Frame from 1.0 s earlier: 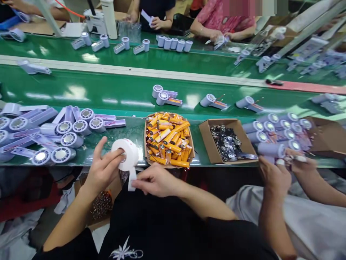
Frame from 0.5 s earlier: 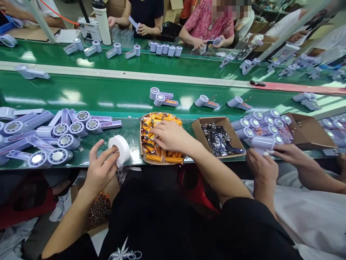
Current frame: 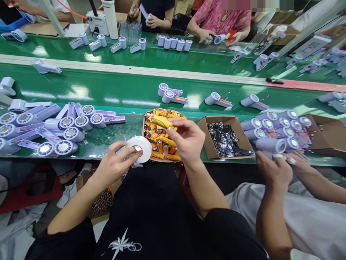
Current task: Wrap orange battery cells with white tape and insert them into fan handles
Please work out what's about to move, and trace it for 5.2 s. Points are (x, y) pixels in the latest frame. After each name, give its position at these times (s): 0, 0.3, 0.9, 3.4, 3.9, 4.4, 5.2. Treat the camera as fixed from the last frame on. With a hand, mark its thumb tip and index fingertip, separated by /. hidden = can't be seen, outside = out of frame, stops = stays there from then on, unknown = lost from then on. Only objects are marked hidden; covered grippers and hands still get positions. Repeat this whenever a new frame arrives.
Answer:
white tape roll: (139, 149) (144, 151) (144, 148) (119, 142) stops
orange battery cell: (162, 122) (158, 141) (167, 146) hidden (161, 89) (162, 94) (188, 101)
lavender handheld fan housing: (168, 90) (168, 90) (168, 90) hidden (156, 99) (158, 98) (182, 98)
left hand: (130, 155)/(139, 154) (134, 156)/(143, 155) (132, 154)/(151, 152) unknown
right hand: (166, 128)/(169, 123) (160, 149)/(164, 148) (158, 152)/(159, 136) unknown

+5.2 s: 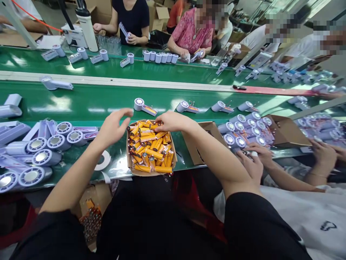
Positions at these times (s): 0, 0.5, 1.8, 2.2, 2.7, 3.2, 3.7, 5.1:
white tape roll: (103, 160) (99, 160) (147, 157) (146, 159) (141, 167) (107, 166) stops
orange battery cell: hidden (164, 125) (175, 172) (176, 171) (166, 168) (184, 150) (205, 146) (136, 111)
lavender handheld fan housing: (81, 137) (81, 137) (81, 137) (81, 137) (81, 137) (81, 137) (113, 124) (132, 110)
left hand: (129, 119)/(133, 113) (95, 170)/(102, 164) (145, 186)/(141, 189) (140, 171)/(151, 172) (149, 174)/(150, 170) (99, 152)/(99, 147) (105, 126)/(112, 126) (132, 107)/(135, 104)
right hand: (154, 131)/(157, 129) (163, 122)/(159, 112) (162, 165)/(167, 139) (164, 164)/(171, 142) (157, 161)/(170, 150) (181, 147)/(193, 134) (198, 151)/(214, 141) (137, 115)/(135, 113)

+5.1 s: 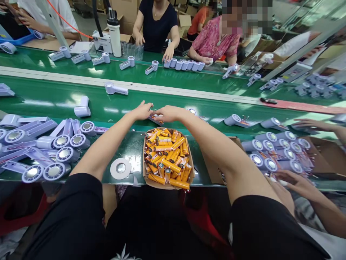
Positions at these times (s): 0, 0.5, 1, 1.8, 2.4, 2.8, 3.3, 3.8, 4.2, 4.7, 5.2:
white tape roll: (121, 169) (119, 169) (119, 186) (123, 175) (137, 178) (137, 179) (142, 182) (153, 179) (160, 228) (124, 163) (124, 163)
orange battery cell: (156, 118) (192, 121) stops
orange battery cell: hidden hidden hidden hidden hidden hidden (177, 197) (185, 182) (214, 172) (215, 163) (208, 166)
lavender handheld fan housing: (152, 116) (186, 117) stops
lavender handheld fan housing: (115, 89) (115, 89) (115, 89) (115, 89) (115, 89) (115, 89) (115, 89) (115, 89) (115, 89) (115, 89) (150, 80)
left hand: (151, 112)/(153, 108) (117, 181)/(120, 176) (114, 195)/(119, 193) (120, 186)/(127, 184) (131, 188)/(142, 184) (131, 189)/(140, 186) (133, 190)/(147, 191) (145, 191)/(162, 185) (153, 222)/(162, 217) (141, 117)/(141, 110) (148, 85)/(145, 80)
right hand: (155, 121)/(153, 118) (158, 192)/(153, 181) (133, 213)/(135, 207) (156, 170)/(160, 165) (165, 172)/(154, 169) (165, 182)/(158, 180) (162, 178)/(155, 174) (175, 170)/(170, 153) (207, 163)/(202, 150) (219, 162)/(222, 157) (213, 166)/(213, 163)

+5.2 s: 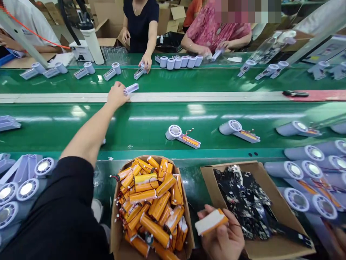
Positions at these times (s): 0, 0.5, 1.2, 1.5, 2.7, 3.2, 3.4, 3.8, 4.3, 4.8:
white tape roll: (96, 210) (96, 210) (96, 210) (96, 210) (83, 212) (30, 254) outside outside outside outside
orange battery cell: (212, 222) (202, 208) (159, 124) (161, 125) (156, 137) (203, 145) stops
orange battery cell: hidden hidden hidden hidden hidden hidden hidden (157, 243) outside outside
lavender handheld fan housing: (129, 90) (139, 126) (150, 129) (152, 127) (147, 137) (193, 140) stops
left hand: (130, 95)/(126, 89) (135, 132)/(138, 128) (146, 123)/(148, 123) (149, 122)/(150, 123) (76, 235)/(85, 223) outside outside outside outside outside
right hand: (220, 221)/(221, 211) (210, 215)/(211, 200) (156, 125)/(155, 117) (158, 127)/(156, 121) (145, 147)/(147, 138) outside (144, 251)/(147, 229) (165, 259)/(159, 238) outside outside

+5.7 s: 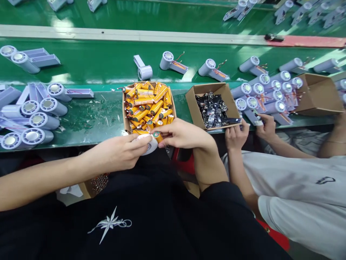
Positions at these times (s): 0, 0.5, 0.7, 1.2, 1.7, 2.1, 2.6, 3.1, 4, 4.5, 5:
white tape roll: (147, 144) (158, 186) (98, 119) (101, 120) (101, 120) (101, 120) (101, 120) (101, 120) (101, 137) (102, 135) (105, 132)
orange battery cell: (158, 136) (216, 89) (210, 95) (208, 115) (196, 29) (146, 53) (147, 67) (149, 66) stops
lavender handheld fan housing: (143, 69) (143, 69) (143, 69) (153, 65) (138, 66) (138, 68) (141, 66) (140, 59) (144, 60) stops
left hand: (134, 154)/(145, 161) (142, 175)/(149, 175) (101, 131)/(104, 126) (162, 67)/(150, 69) (131, 78)/(133, 76) (138, 68)/(138, 70) (144, 67)/(143, 69) (132, 71)/(135, 64) (93, 144)/(105, 142) (100, 146)/(110, 140) (102, 144)/(111, 138)
right hand: (158, 148)/(155, 141) (205, 98)/(200, 88) (208, 102)/(223, 92) (193, 125)/(206, 120) (184, 64)/(198, 43) (146, 66)/(147, 57) (148, 76)/(145, 69) (149, 73)/(146, 70) (114, 160)/(116, 151) (138, 108)/(136, 105) (144, 106)/(141, 103)

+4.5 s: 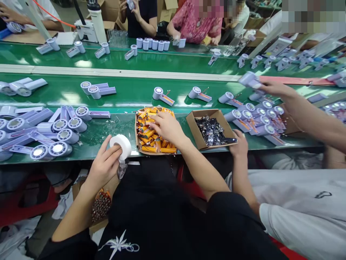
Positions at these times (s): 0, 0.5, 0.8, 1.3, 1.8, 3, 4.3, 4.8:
white tape roll: (120, 147) (123, 146) (131, 149) (140, 148) (148, 145) (124, 128) stops
orange battery cell: hidden hidden (162, 127) (155, 142) (166, 133) (196, 138) (138, 96) (142, 94)
lavender handheld fan housing: (100, 91) (100, 91) (100, 91) (100, 91) (100, 91) (100, 91) (132, 91) (135, 89)
left hand: (116, 157)/(127, 152) (118, 156)/(128, 150) (122, 156)/(136, 153) (132, 153)/(144, 151) (142, 151)/(153, 147) (125, 110)/(127, 113) (133, 92)/(132, 95) (136, 85)/(134, 90)
right hand: (149, 127)/(147, 124) (154, 125)/(151, 122) (154, 132)/(157, 125) (150, 152)/(150, 140) (165, 132)/(165, 119) (194, 140)/(199, 131) (139, 98)/(135, 93) (136, 100)/(135, 99)

